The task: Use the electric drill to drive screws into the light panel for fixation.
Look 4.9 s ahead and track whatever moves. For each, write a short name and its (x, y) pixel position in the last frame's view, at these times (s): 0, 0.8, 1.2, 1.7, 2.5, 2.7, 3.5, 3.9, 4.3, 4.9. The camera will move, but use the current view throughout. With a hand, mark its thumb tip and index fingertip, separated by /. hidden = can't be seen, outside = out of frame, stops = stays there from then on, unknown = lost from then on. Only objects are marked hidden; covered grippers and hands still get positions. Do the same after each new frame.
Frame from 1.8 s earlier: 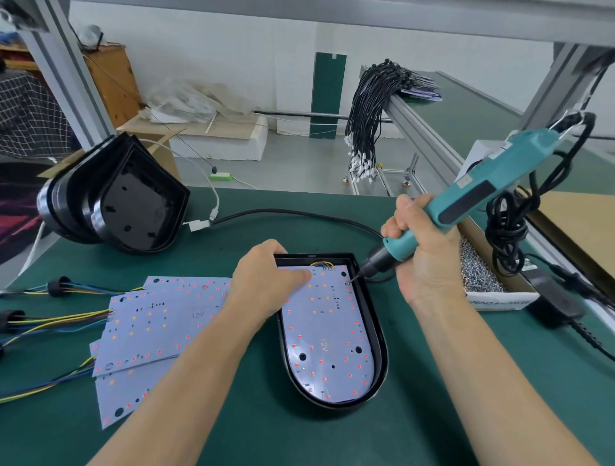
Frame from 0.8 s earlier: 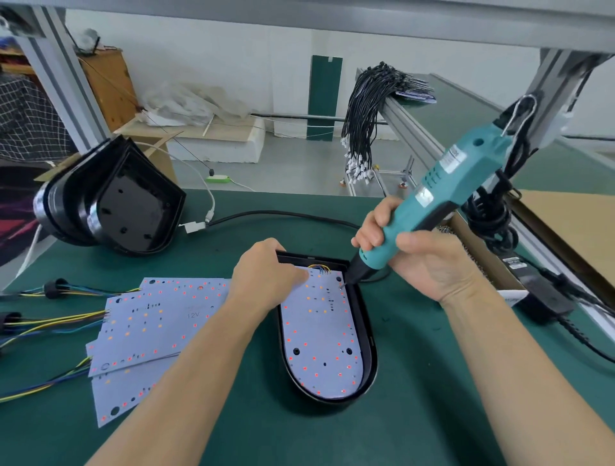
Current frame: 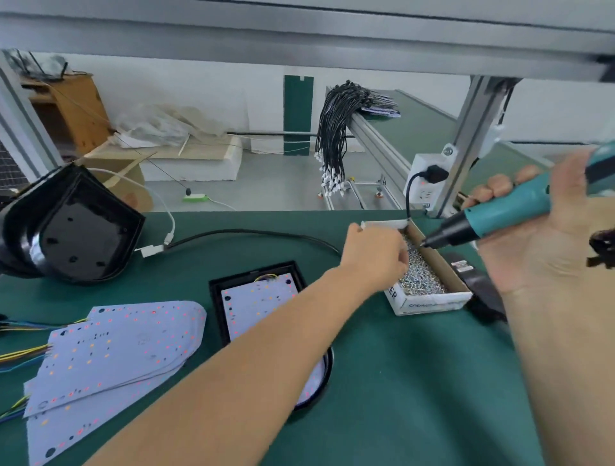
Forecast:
teal electric screwdriver: (538, 199) (564, 211) (436, 214) (397, 213) (399, 239) (405, 240) (400, 252) (412, 257) (423, 257) (421, 248)
black casing with light panel and cable: (264, 312) (264, 312) (264, 312) (264, 312) (264, 312) (264, 312) (264, 312) (254, 343) (256, 341) (247, 359)
small silver screw: hidden (406, 259) (277, 285) (252, 290) (256, 282) (262, 282) hidden hidden hidden (260, 301)
left hand: (400, 255)/(404, 262) (404, 260)/(402, 252) (268, 295)/(276, 283) (251, 303)/(261, 290) (254, 289)/(257, 283) (261, 289)/(264, 275) (240, 323)/(253, 322) (247, 354)/(232, 357) (235, 356)/(240, 363) (261, 305)/(258, 292)
right hand: (592, 156)/(527, 179) outside/(546, 188) (385, 198)/(395, 208) (341, 190)/(353, 212) (344, 207)/(360, 232) (357, 208)/(369, 234) (348, 230)/(365, 255) (354, 237)/(377, 256) (362, 234)/(381, 258) (361, 215)/(378, 243)

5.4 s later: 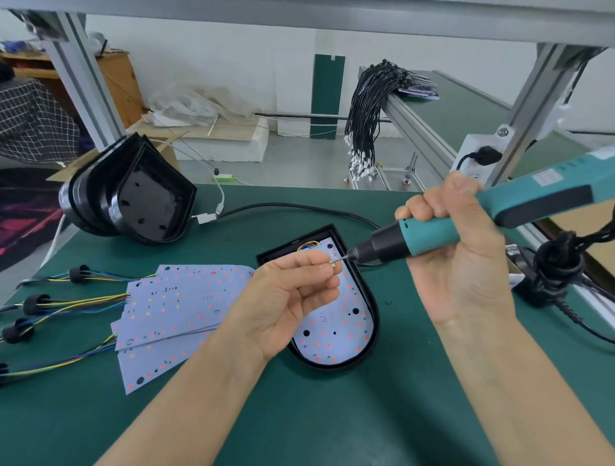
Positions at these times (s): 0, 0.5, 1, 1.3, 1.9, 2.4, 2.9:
teal electric screwdriver: (509, 205) (514, 205) (511, 205) (507, 212) (497, 237) (494, 231) (496, 236)
black casing with light panel and cable: (332, 309) (332, 309) (332, 309) (332, 309) (332, 309) (332, 309) (320, 298)
small silver screw: (332, 262) (336, 262) (338, 267) (335, 264) (335, 269) (336, 260) (343, 289)
left hand: (333, 276)/(333, 263) (335, 277)/(337, 265) (336, 278)/(338, 267) (330, 270)/(332, 261) (325, 272)/(336, 267) (331, 266)/(332, 258) (287, 275)/(268, 281)
right hand: (442, 174)/(464, 206) (449, 175)/(468, 207) (443, 178)/(469, 208) (444, 186)/(464, 210) (438, 204)/(451, 230) (444, 196)/(456, 221) (442, 213)/(457, 235)

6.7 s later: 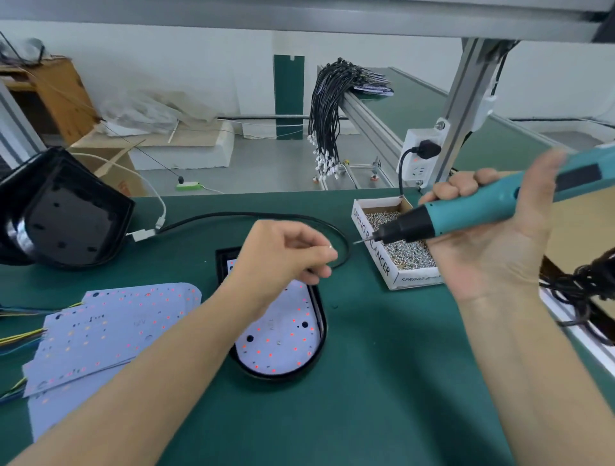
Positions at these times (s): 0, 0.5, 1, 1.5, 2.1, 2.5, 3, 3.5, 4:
teal electric screwdriver: (509, 197) (403, 204) (388, 203) (380, 205) (376, 205) (391, 233) (383, 222) (353, 199) (330, 192)
small silver screw: (333, 249) (271, 284) (264, 284) (260, 287) (263, 286) (258, 284) (249, 272) (237, 269) (237, 272)
left hand: (333, 255)/(328, 256) (270, 291)/(269, 295) (265, 293)/(264, 298) (255, 293)/(258, 300) (254, 289)/(258, 302) (246, 286)/(253, 298) (247, 279)/(247, 275) (246, 286)/(236, 295) (255, 294)/(244, 289)
right hand: (559, 158)/(492, 185) (433, 171)/(378, 194) (410, 168)/(364, 196) (397, 169)/(357, 198) (365, 193)/(353, 191) (322, 224)/(352, 226) (321, 206)/(345, 214) (292, 197)/(316, 199) (273, 200)/(295, 200)

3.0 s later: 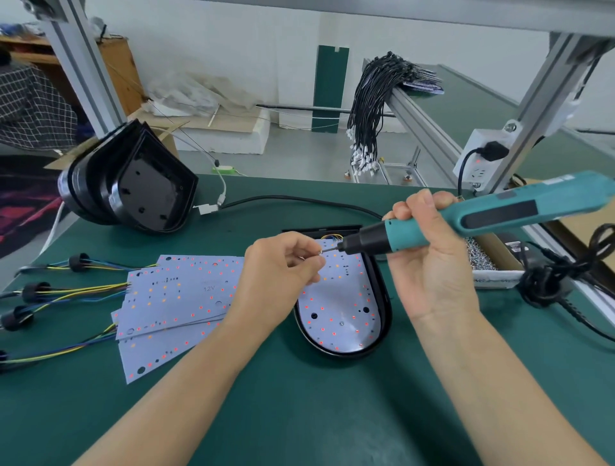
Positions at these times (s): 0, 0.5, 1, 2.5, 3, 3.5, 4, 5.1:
teal electric screwdriver: (479, 215) (441, 191) (412, 183) (441, 187) (438, 179) (442, 182) (437, 192) (412, 176)
small silver screw: (321, 253) (313, 248) (310, 252) (317, 265) (310, 258) (311, 253) stops
left hand: (317, 259)/(321, 255) (308, 267)/(295, 275) (315, 275)/(303, 270) (310, 263)/(318, 265) (310, 262)/(307, 254) (308, 253)/(311, 243) (308, 253)/(306, 236) (319, 277)/(306, 272)
right hand: (412, 195)/(436, 205) (376, 184)/(399, 188) (350, 186)/(375, 188) (372, 190)/(397, 193) (370, 180)/(395, 183) (373, 177)/(400, 182) (375, 184)/(396, 190) (352, 178)/(376, 182)

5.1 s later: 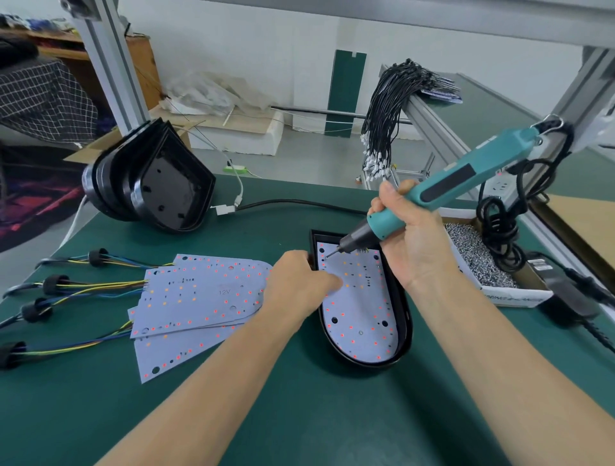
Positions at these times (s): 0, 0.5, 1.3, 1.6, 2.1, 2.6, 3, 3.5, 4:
teal electric screwdriver: (440, 188) (438, 184) (436, 184) (434, 188) (439, 184) (402, 157) (434, 128) (456, 276) (436, 292)
black casing with light panel and cable: (359, 298) (360, 298) (361, 298) (361, 298) (361, 299) (361, 299) (359, 298) (348, 265) (382, 250)
left hand: (336, 285)/(322, 279) (336, 287)/(327, 277) (337, 287)/(326, 280) (337, 287)/(324, 279) (342, 275)/(326, 252) (341, 276)/(334, 260) (341, 277)/(334, 263) (321, 219)/(331, 202) (338, 192)/(347, 203)
right hand: (376, 187)/(402, 192) (375, 184)/(400, 188) (372, 189)/(397, 192) (371, 193)/(395, 195) (372, 189)/(398, 193) (367, 158)/(365, 182) (427, 112)/(387, 152) (418, 281)/(459, 299) (404, 292)/(440, 302)

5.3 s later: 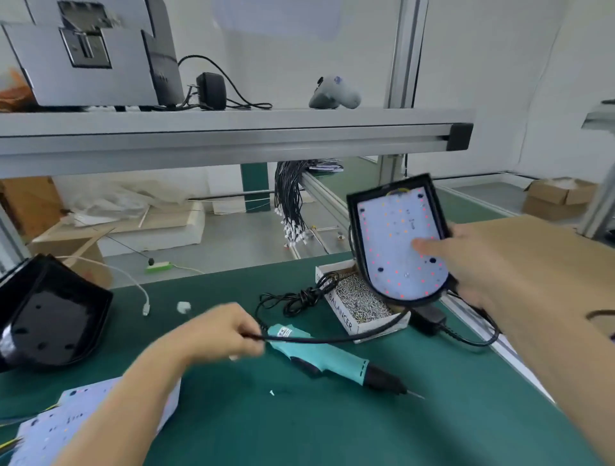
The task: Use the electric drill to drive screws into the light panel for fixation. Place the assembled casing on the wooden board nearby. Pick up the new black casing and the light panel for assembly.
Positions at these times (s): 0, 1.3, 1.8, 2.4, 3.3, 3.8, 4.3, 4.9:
black casing with light panel and cable: (401, 241) outside outside outside outside hidden hidden hidden
empty black casing: (58, 317) (58, 317) (58, 317) (58, 317) (58, 317) (58, 317) (78, 303) (221, 396)
left hand: (268, 354)/(256, 360) outside outside (507, 355)/(501, 323) (230, 365)/(233, 326) (90, 348)/(77, 309) (61, 343)/(79, 334) outside/(24, 430)
right hand: (409, 242)/(404, 230) outside outside outside (279, 341)/(287, 307) (242, 366)/(255, 326) (224, 363)/(231, 319) (247, 364)/(222, 337)

